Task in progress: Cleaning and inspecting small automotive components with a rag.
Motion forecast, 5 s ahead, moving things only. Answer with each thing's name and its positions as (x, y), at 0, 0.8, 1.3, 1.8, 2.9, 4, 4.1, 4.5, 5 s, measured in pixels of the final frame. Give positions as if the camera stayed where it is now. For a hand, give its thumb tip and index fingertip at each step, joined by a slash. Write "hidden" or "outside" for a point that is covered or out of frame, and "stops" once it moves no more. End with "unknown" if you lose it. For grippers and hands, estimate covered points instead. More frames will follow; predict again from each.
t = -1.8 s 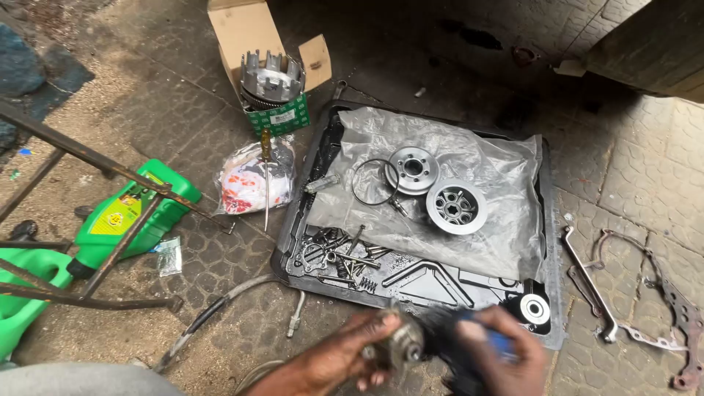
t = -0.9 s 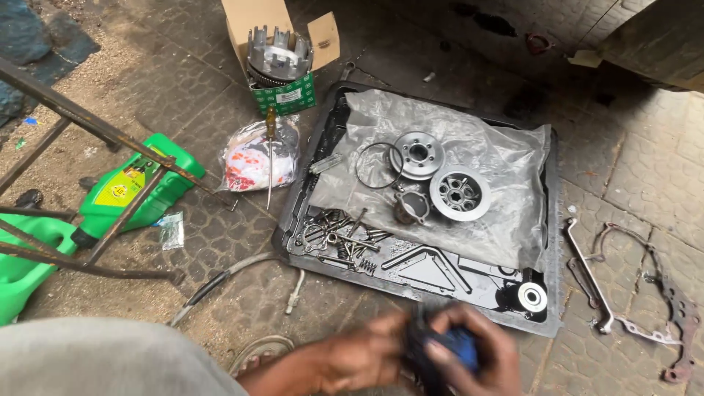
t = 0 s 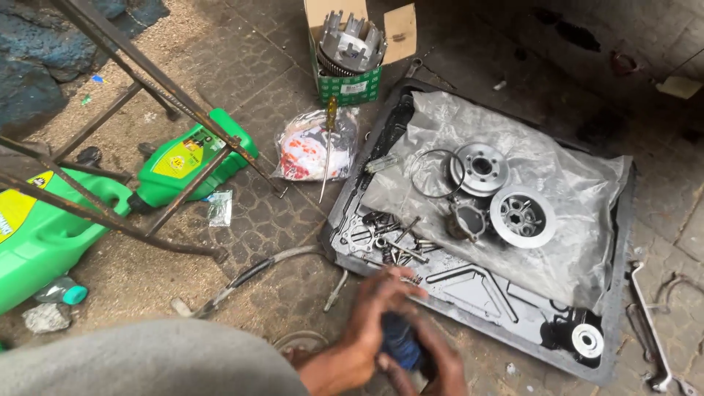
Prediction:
dark blue rag: (400, 341) (419, 375) (420, 377) (421, 376) (518, 341) (505, 358) (507, 358) (491, 371) (490, 355)
star-shaped metal ring plate: (359, 235) (359, 235) hidden hidden (435, 312) (466, 379) (470, 375) (460, 385) (444, 374)
left hand: (398, 274)/(404, 273) (352, 230)/(352, 221) (356, 233)/(359, 221) (347, 229)/(349, 227) (419, 295)/(417, 297) (464, 351)/(458, 356) (467, 355)/(460, 360) (463, 358)/(457, 362) (446, 354)/(451, 359)
right hand: (379, 356)/(397, 305) (405, 392)/(408, 348) (406, 393)/(410, 347) (408, 390)/(413, 349) (543, 344)/(527, 315) (481, 358)/(486, 348) (498, 351)/(492, 348) (474, 386)/(483, 343) (488, 373)/(489, 331)

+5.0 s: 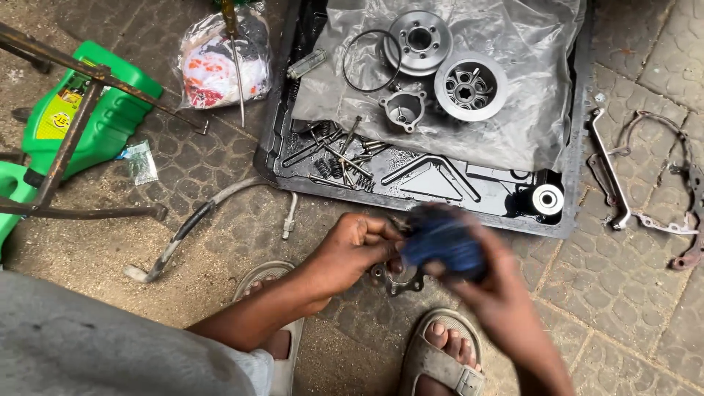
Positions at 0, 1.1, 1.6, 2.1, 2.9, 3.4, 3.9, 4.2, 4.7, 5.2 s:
dark blue rag: (442, 242) (393, 221) (358, 216) (414, 267) (396, 238) (408, 267) (393, 254) (404, 254) (398, 258) (392, 266)
star-shaped metal ring plate: (398, 273) (402, 272) (424, 259) (440, 291) (463, 282) (445, 280) (447, 270) (439, 278) (429, 272) (419, 273)
left hand: (400, 252)/(407, 254) (402, 255)/(409, 252) (370, 206)/(365, 186) (435, 275)/(428, 270) (402, 250)/(403, 226) (425, 264)/(432, 252) (408, 267)/(407, 253) (409, 257)/(413, 249) (407, 266)/(397, 246) (416, 253)/(404, 263)
right hand: (441, 260)/(440, 218) (446, 253)/(437, 242) (440, 263)/(440, 268) (445, 271)/(440, 278) (501, 270)/(487, 269) (451, 267)/(445, 267) (466, 249)/(457, 259) (450, 246)/(441, 263) (442, 248)/(431, 261) (431, 250)/(419, 261)

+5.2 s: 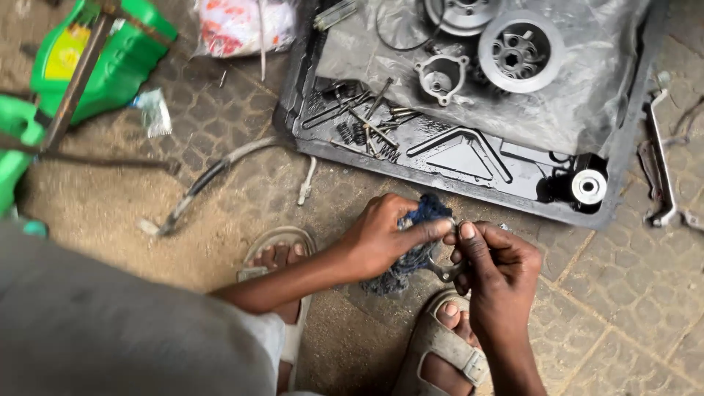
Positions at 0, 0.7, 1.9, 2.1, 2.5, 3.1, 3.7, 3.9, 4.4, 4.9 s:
dark blue rag: (416, 242) (411, 219) (427, 222) (406, 234) (405, 237) (405, 227) (384, 213) (447, 205) (418, 215) (358, 178)
star-shaped metal ring plate: (447, 253) (447, 229) (449, 251) (437, 257) (439, 253) (437, 248) (507, 218) (484, 216) (416, 249) (436, 233)
left hand: (444, 230)/(429, 240) (431, 210)/(440, 191) (437, 236)/(432, 207) (434, 238)/(429, 240) (441, 224)/(433, 235) (434, 217)/(417, 209) (389, 171)/(406, 183) (450, 219)/(464, 174) (418, 221)/(441, 192) (362, 138)/(370, 142)
right hand: (463, 230)/(449, 239) (459, 225)/(447, 225) (471, 226)/(449, 239) (452, 233)/(431, 247) (450, 233)/(429, 245) (458, 233)/(438, 248) (540, 224)/(520, 228) (486, 232)/(476, 234) (439, 240)/(432, 262) (452, 236)/(440, 259)

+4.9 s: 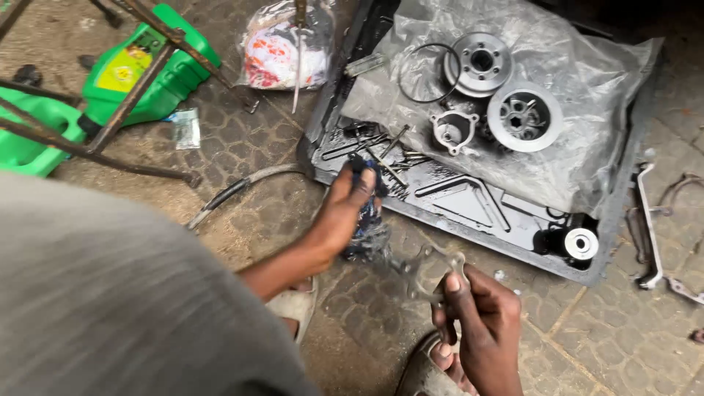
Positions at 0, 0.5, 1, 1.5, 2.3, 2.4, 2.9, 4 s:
dark blue rag: (365, 215) (417, 247) (425, 244) (414, 235) (417, 268) (426, 276) (410, 231) (440, 262)
star-shaped metal ring plate: (433, 273) (439, 276) (449, 269) (451, 271) (451, 296) (440, 310) (457, 269) (464, 264)
left hand: (374, 179)/(380, 183) (438, 256)/(422, 255) (441, 261)/(443, 239) (427, 241)/(425, 201) (427, 268)/(433, 262) (434, 284)/(441, 275) (418, 244)/(424, 204) (458, 261)/(452, 257)
right hand: (448, 277)/(435, 298) (452, 277)/(437, 297) (458, 272)/(436, 287) (456, 274)/(438, 293) (446, 289)/(429, 309) (445, 294)/(429, 314) (460, 292)/(453, 293) (511, 294)/(518, 278)

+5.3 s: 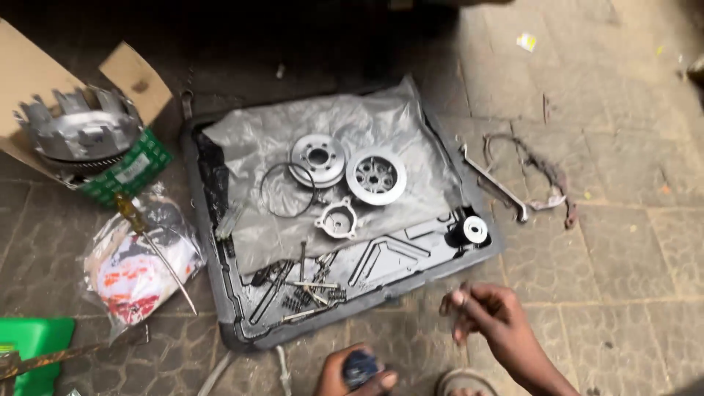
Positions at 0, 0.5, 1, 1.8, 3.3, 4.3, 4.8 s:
dark blue rag: (359, 369) (303, 380) (378, 325) (411, 361) (415, 284) (414, 338) (373, 373)
star-shaped metal ring plate: (460, 308) (424, 246) (393, 193) stops
pair of long bolts: (308, 276) (308, 276) (308, 276) (281, 272) (388, 369) (375, 365) (374, 372)
left hand: (388, 373)/(370, 359) (300, 378)/(300, 353) (330, 380)/(325, 370) (272, 292)/(270, 283) (392, 379)/(373, 335) (369, 385)/(366, 379) (372, 382)/(365, 372)
right hand: (450, 302)/(450, 318) (369, 309)/(357, 317) (384, 346)/(371, 310) (416, 386)/(401, 333) (424, 291)/(426, 295) (408, 340)/(401, 324) (399, 368)/(386, 346)

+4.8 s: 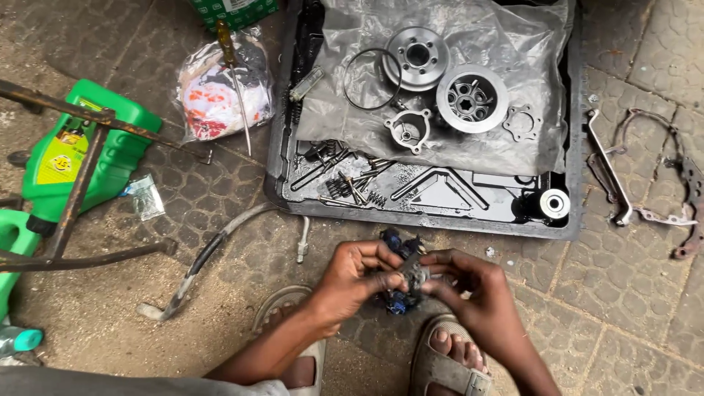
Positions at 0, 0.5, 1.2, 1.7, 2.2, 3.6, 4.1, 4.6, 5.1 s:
dark blue rag: (403, 275) (405, 286) (399, 290) (387, 287) (400, 278) (414, 254) (399, 264) (391, 269) (401, 246)
pair of long bolts: (403, 275) (453, 263) (433, 293) (511, 124) stops
left hand: (400, 280)/(398, 269) (392, 285)/(394, 257) (415, 312)/(392, 304) (389, 302)/(381, 269) (375, 277)/(380, 257) (396, 239)/(391, 240) (389, 199)/(419, 206) (381, 205)/(422, 193) (341, 174)/(404, 168)
right hand: (428, 285)/(424, 262) (478, 261)/(474, 251) (450, 279)/(449, 272) (556, 162)/(572, 136) (415, 295)/(428, 259) (421, 245)/(429, 226) (398, 277)/(398, 253) (392, 250)/(390, 259) (407, 259)/(405, 218)

